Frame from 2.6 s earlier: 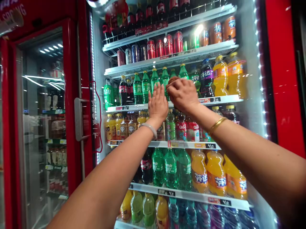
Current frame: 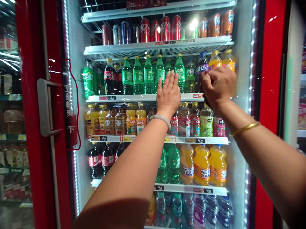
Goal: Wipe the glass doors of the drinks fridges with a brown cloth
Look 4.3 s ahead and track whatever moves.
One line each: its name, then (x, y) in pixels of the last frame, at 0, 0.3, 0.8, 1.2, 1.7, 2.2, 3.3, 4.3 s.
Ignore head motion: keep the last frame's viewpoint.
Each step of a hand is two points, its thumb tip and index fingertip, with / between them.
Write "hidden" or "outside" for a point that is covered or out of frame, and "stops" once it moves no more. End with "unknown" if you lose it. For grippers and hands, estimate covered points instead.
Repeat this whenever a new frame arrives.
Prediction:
brown cloth: (205, 89) (194, 81) (192, 81) (186, 87) (189, 88) (190, 94) (205, 83) (223, 81)
left hand: (177, 89)/(179, 73) (177, 88)/(177, 74) (176, 90)/(178, 74) (175, 89)/(178, 74) (176, 90)/(178, 75) (180, 90)/(181, 75) (190, 81)/(187, 63) (234, 87)/(236, 80)
right hand: (202, 75)/(201, 82) (190, 78)/(191, 84) (188, 73)/(187, 79) (182, 77)/(182, 79) (185, 80)/(186, 79) (187, 89)/(188, 87) (209, 73)/(205, 75) (244, 67)/(239, 59)

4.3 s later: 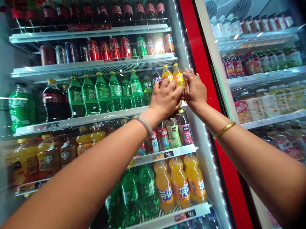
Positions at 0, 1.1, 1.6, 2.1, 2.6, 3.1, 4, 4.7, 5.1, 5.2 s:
brown cloth: (171, 93) (187, 100) (186, 97) (187, 95) (185, 100) (186, 125) (197, 148) (201, 171) (201, 162) (205, 184)
left hand: (181, 97)/(182, 91) (195, 102)/(194, 96) (195, 90)/(195, 82) (193, 85)/(192, 83) (193, 95)/(194, 89) (206, 139)/(204, 135) (216, 167)/(212, 164) (220, 187)/(221, 186) (215, 177)/(215, 172) (222, 200)/(224, 198)
right hand: (185, 79)/(181, 73) (192, 83)/(189, 72) (191, 84)/(187, 74) (192, 84)/(188, 73) (191, 84)/(187, 74) (197, 111)/(196, 98) (202, 125)/(200, 110) (206, 143)/(204, 128) (209, 156)/(209, 140) (210, 161)/(210, 146)

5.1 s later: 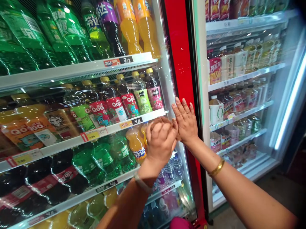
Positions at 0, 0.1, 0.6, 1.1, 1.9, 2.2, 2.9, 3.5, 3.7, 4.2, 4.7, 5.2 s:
brown cloth: (165, 124) (168, 141) (166, 138) (159, 127) (164, 143) (159, 140) (144, 134) (151, 140) (158, 159) (149, 165) (141, 167) (136, 152)
left hand: (175, 135)/(175, 131) (179, 149)/(180, 148) (176, 148)/(181, 144) (169, 143)/(174, 140) (174, 152)/(177, 146) (165, 150)/(168, 145) (154, 145)/(154, 137) (156, 148)/(158, 141) (162, 163)/(167, 158) (156, 172)/(160, 170) (149, 176)/(149, 171) (149, 160)/(151, 158)
right hand: (173, 118)/(173, 102) (174, 122)/(173, 108) (176, 130)/(177, 117) (177, 131)/(177, 119) (178, 132)/(177, 120) (178, 132)/(177, 119) (179, 132)/(178, 120) (179, 132)/(178, 120) (178, 133)/(178, 120) (162, 142)/(168, 129) (161, 146)/(164, 133) (161, 147)/(164, 135)

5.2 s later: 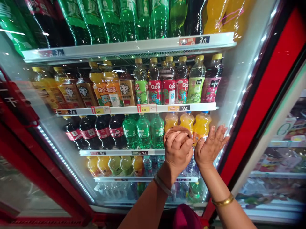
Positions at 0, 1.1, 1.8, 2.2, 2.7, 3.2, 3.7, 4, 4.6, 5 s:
brown cloth: (177, 134) (168, 133) (173, 151) (165, 133) (170, 133) (177, 141) (165, 139) (176, 153) (175, 154) (170, 149)
left hand: (188, 145)/(193, 143) (172, 145)/(174, 137) (172, 161)/(179, 155) (169, 144)/(170, 135) (173, 144)/(176, 136) (181, 153)/(185, 146) (166, 149)/(171, 143) (175, 162)/(182, 156) (174, 165)/(181, 159) (171, 158)/(176, 152)
right hand: (201, 139)/(213, 128) (186, 147)/(187, 138) (187, 148)/(188, 138) (189, 148)/(194, 138) (189, 147)/(196, 137) (190, 147)/(196, 137) (189, 147)/(196, 137) (190, 147)/(196, 137) (189, 147)/(195, 137) (186, 145)/(194, 134)

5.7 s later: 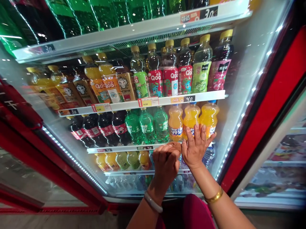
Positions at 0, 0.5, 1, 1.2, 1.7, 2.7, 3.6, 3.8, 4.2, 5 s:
brown cloth: (172, 148) (173, 148) (169, 147) (159, 137) (168, 143) (165, 149) (155, 155) (152, 159) (157, 139) (145, 139)
left hand: (171, 155)/(177, 152) (172, 155)/(178, 150) (168, 155)/(173, 150) (162, 147)/(163, 139) (168, 152)/(173, 146) (165, 156)/(169, 154) (160, 155)/(157, 145) (141, 153)/(148, 143) (137, 156)/(133, 139) (135, 144)/(130, 134)
right hand: (184, 139)/(187, 128) (184, 139)/(187, 128) (184, 139)/(187, 129) (184, 139)/(188, 129) (185, 140)/(187, 129) (172, 140)/(172, 131) (156, 177)/(155, 154) (155, 167)/(148, 154) (158, 146)/(154, 140) (145, 148)/(142, 142)

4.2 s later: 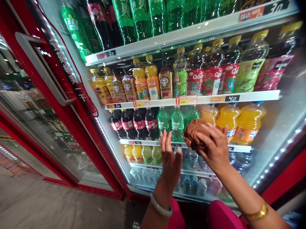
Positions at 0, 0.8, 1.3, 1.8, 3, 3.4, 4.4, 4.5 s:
brown cloth: (195, 135) (182, 135) (186, 135) (193, 135) (181, 131) (191, 138) (181, 147) (185, 145)
left hand: (178, 148)/(171, 133) (167, 139)/(165, 128) stops
right hand: (195, 142)/(194, 136) (181, 143)/(180, 137) (186, 142)/(186, 134) (192, 142)/(194, 133) (181, 141)/(176, 135) (192, 145)/(187, 140) (183, 153)/(177, 148) (187, 150)/(182, 145)

